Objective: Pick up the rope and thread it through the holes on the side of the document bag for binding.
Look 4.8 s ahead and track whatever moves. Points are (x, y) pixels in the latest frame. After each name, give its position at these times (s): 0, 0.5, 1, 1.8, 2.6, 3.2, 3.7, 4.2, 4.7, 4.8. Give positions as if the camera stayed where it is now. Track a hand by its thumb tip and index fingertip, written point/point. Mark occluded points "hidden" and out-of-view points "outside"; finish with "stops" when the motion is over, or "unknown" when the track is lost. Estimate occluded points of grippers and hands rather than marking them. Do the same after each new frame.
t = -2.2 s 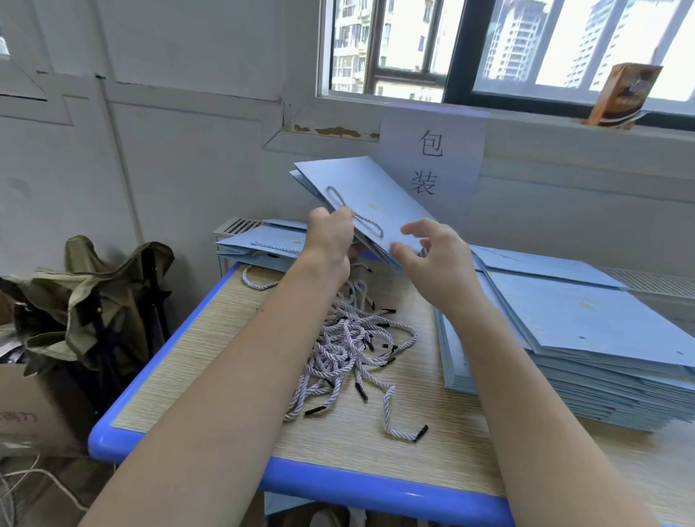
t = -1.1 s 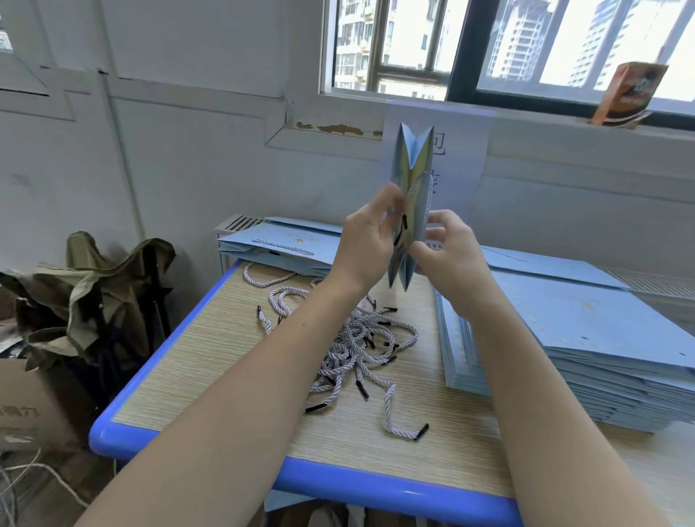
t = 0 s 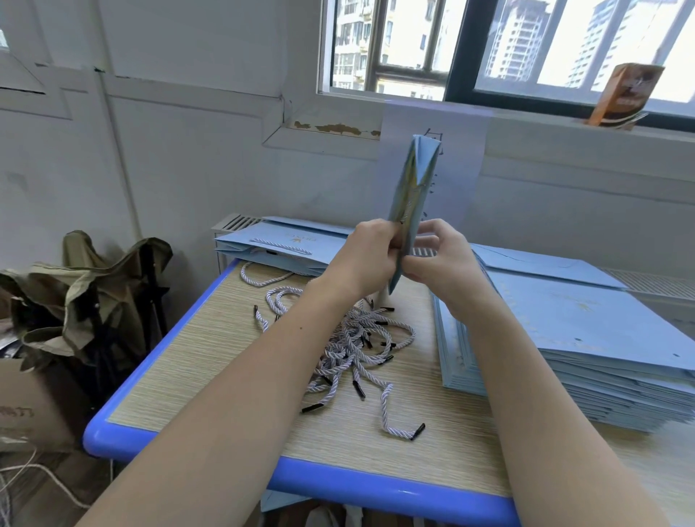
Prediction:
light blue paper bag with rope handle: (413, 204) (401, 204) (402, 205) (400, 205) (392, 206) (388, 206) (372, 203) (350, 140) (298, 235) (297, 233)
left hand: (389, 250)/(401, 252) (388, 243)/(397, 242) (396, 239)/(403, 237) (395, 236)/(388, 214) (397, 207)/(378, 188) (387, 218)/(384, 217) (362, 204)/(362, 221) (302, 152)/(309, 165) (267, 251)/(295, 242) (278, 257)/(296, 243)
right hand: (403, 265)/(405, 238) (403, 265)/(404, 243) (402, 266)/(404, 248) (400, 264)/(402, 247) (398, 265)/(402, 249) (394, 266)/(396, 249) (389, 260)/(377, 234) (379, 231)/(372, 208) (358, 240)/(360, 227) (350, 251)/(350, 237)

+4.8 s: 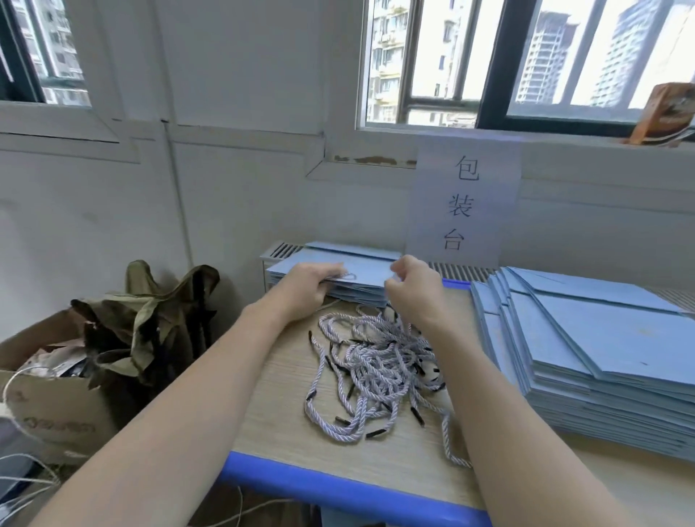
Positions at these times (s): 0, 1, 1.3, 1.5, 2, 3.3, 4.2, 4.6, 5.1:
light blue paper bag: (621, 327) (621, 327) (621, 327) (621, 327) (563, 311) (373, 264) (380, 262) (381, 253) (380, 252)
white twisted rope with black tips: (316, 314) (316, 314) (316, 314) (316, 314) (316, 314) (316, 314) (316, 314) (316, 314) (330, 312)
small stack of light blue paper bags: (350, 288) (350, 288) (350, 288) (350, 288) (350, 288) (350, 288) (350, 288) (373, 272) (372, 271)
left hand: (325, 284)/(341, 270) (358, 275)/(357, 249) (406, 280)/(400, 254) (480, 292)/(469, 269) (489, 303)/(478, 283) (341, 282)/(338, 273) (334, 296)/(352, 259) (348, 269)/(347, 252) (347, 264)/(348, 250)
right hand: (395, 277)/(394, 264) (402, 275)/(399, 261) (454, 271)/(446, 259) (524, 291)/(530, 278) (535, 300)/(522, 305) (435, 304)/(398, 280) (393, 304)/(376, 302) (381, 293)/(374, 280) (353, 315)/(354, 313)

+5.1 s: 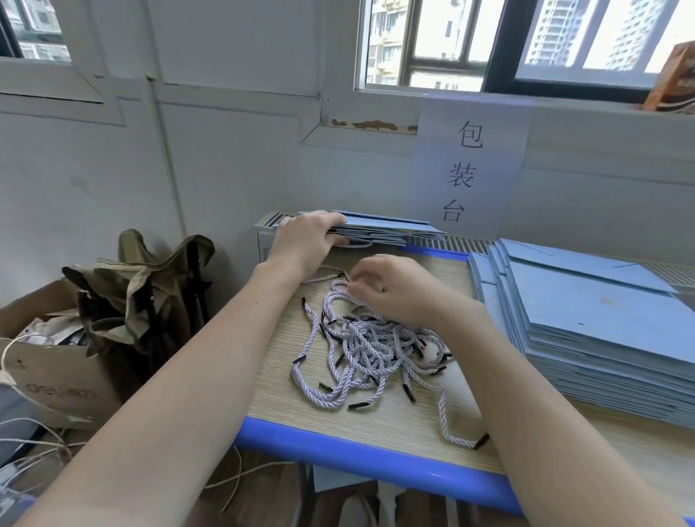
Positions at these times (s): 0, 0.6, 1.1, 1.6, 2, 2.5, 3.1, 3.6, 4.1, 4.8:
light blue paper bag: (378, 223) (381, 238) (378, 235) (375, 205) (380, 243) (375, 241) (373, 243) (372, 240) (371, 236) (373, 229)
white twisted rope with black tips: (324, 278) (339, 277) (359, 280) (397, 253) (408, 276) (416, 267) (411, 271) (407, 271) (396, 276) (389, 257)
small stack of light blue paper bags: (367, 235) (294, 252) stops
left hand: (342, 232)/(344, 218) (355, 248)/(345, 234) (350, 238)/(347, 242) (321, 205)/(324, 213) (341, 238)/(334, 239) (385, 270)/(386, 250) (368, 266)/(364, 274) (365, 265)/(383, 270) (380, 268)/(380, 269) (378, 249)/(363, 246)
right hand: (348, 283)/(349, 281) (386, 287)/(384, 293) (387, 270)/(390, 271) (436, 216)/(432, 235) (453, 213)/(459, 228) (421, 259)/(413, 262) (422, 260)/(411, 263) (418, 260)/(406, 264) (401, 266)/(394, 270) (397, 254)/(396, 252)

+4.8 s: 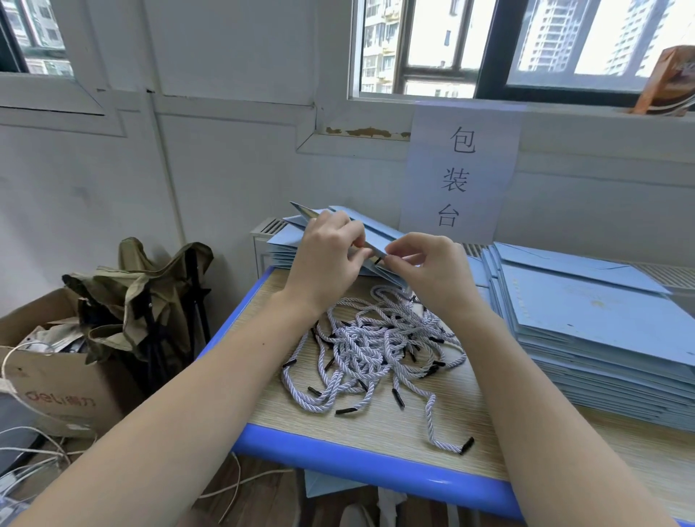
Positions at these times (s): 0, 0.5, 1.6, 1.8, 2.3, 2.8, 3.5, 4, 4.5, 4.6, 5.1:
light blue paper bag: (364, 234) (361, 221) (360, 225) (361, 231) (360, 231) (362, 239) (364, 243) (376, 220) (386, 215) (386, 210) (393, 216)
white twisted rope with black tips: (379, 261) (378, 252) (366, 247) hidden hidden hidden (384, 268) (380, 251) (393, 269) (391, 271) (381, 284)
left hand: (369, 253)/(354, 250) (374, 255)/(370, 239) (342, 240)/(358, 235) (320, 233)/(337, 220) (380, 258)/(372, 259) (349, 251)/(351, 255) (349, 242)/(340, 266) (355, 233)/(347, 245) (363, 234)/(355, 244) stops
right hand: (388, 258)/(387, 256) (393, 250)/(392, 247) (391, 259)/(387, 247) (399, 257)/(393, 247) (395, 260)/(392, 250) (395, 263)/(391, 251) (395, 265)/(393, 269) (397, 231)/(400, 228) (397, 239)/(392, 241) (372, 258)/(370, 257) (383, 271)/(383, 279)

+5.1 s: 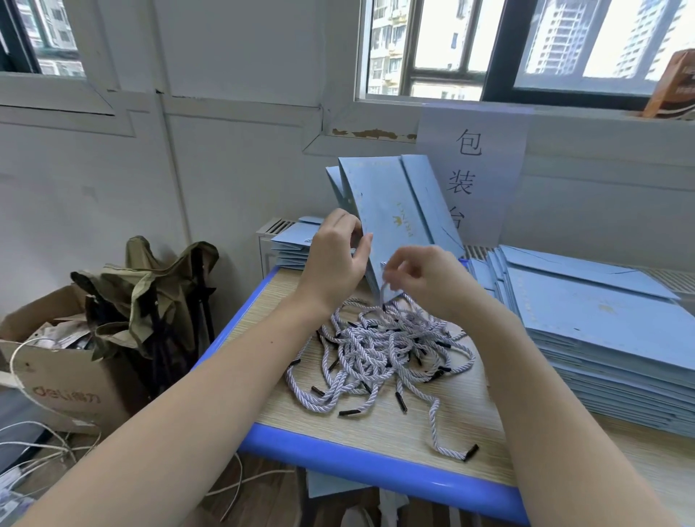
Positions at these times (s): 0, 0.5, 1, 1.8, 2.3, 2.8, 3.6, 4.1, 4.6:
light blue paper bag: (399, 217) (412, 206) (418, 166) (399, 193) (399, 190) (408, 193) (407, 194) (404, 192) (409, 195)
white twisted rope with black tips: (386, 285) (416, 288) (420, 274) (427, 284) (423, 279) (426, 283) (425, 287) (426, 294) (432, 283)
left hand: (365, 235)/(359, 242) (386, 231)/(379, 210) (391, 212)/(397, 184) (392, 215)/(399, 199) (388, 208)/(399, 195) (392, 202)/(407, 205) (382, 203)/(394, 198) (389, 208)/(400, 197) (396, 213)/(404, 198)
right hand: (388, 272)/(388, 280) (416, 224)/(414, 219) (442, 189)/(441, 194) (441, 204)/(449, 215) (415, 215)/(415, 209) (415, 207)/(414, 207) (424, 204)/(406, 198) (426, 205)/(419, 204) (419, 206)/(419, 207)

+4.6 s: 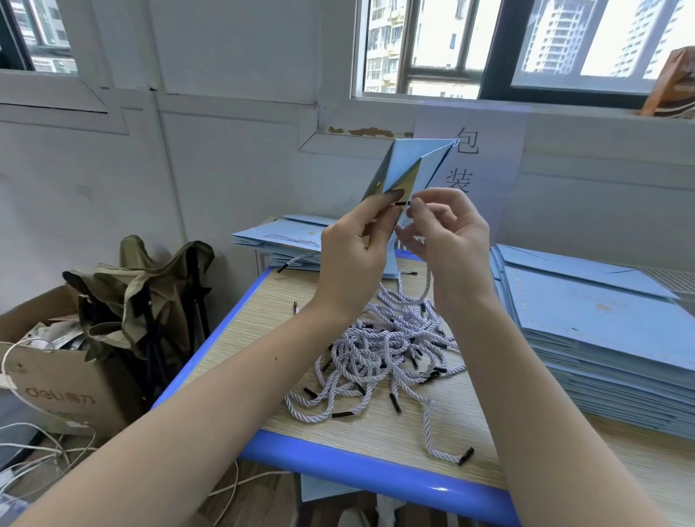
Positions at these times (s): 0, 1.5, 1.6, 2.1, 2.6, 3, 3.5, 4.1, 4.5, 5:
light blue paper bag: (404, 192) (416, 202) (415, 202) (409, 204) (413, 201) (415, 201) (408, 196) (417, 200) (413, 196) (405, 200)
white twisted rope with black tips: (427, 283) (414, 224) (398, 246) (400, 246) (401, 225) (411, 217) (406, 227) (410, 257) (408, 230) (404, 220)
left hand: (391, 211)/(399, 196) (381, 235)/(385, 239) (379, 246)/(385, 246) (363, 256)/(371, 256) (370, 236)/(380, 239) (393, 243)/(401, 234) (395, 240)/(395, 241) (389, 254)/(389, 260) (397, 240)/(396, 246) (382, 231)/(384, 239)
right hand: (414, 204)/(414, 205) (453, 194)/(443, 192) (448, 192)/(439, 191) (437, 193)/(431, 195) (433, 193)/(428, 195) (432, 196)/(423, 200) (428, 198)/(423, 199) (449, 199)/(438, 200) (432, 198)/(422, 197) (422, 210)/(413, 206)

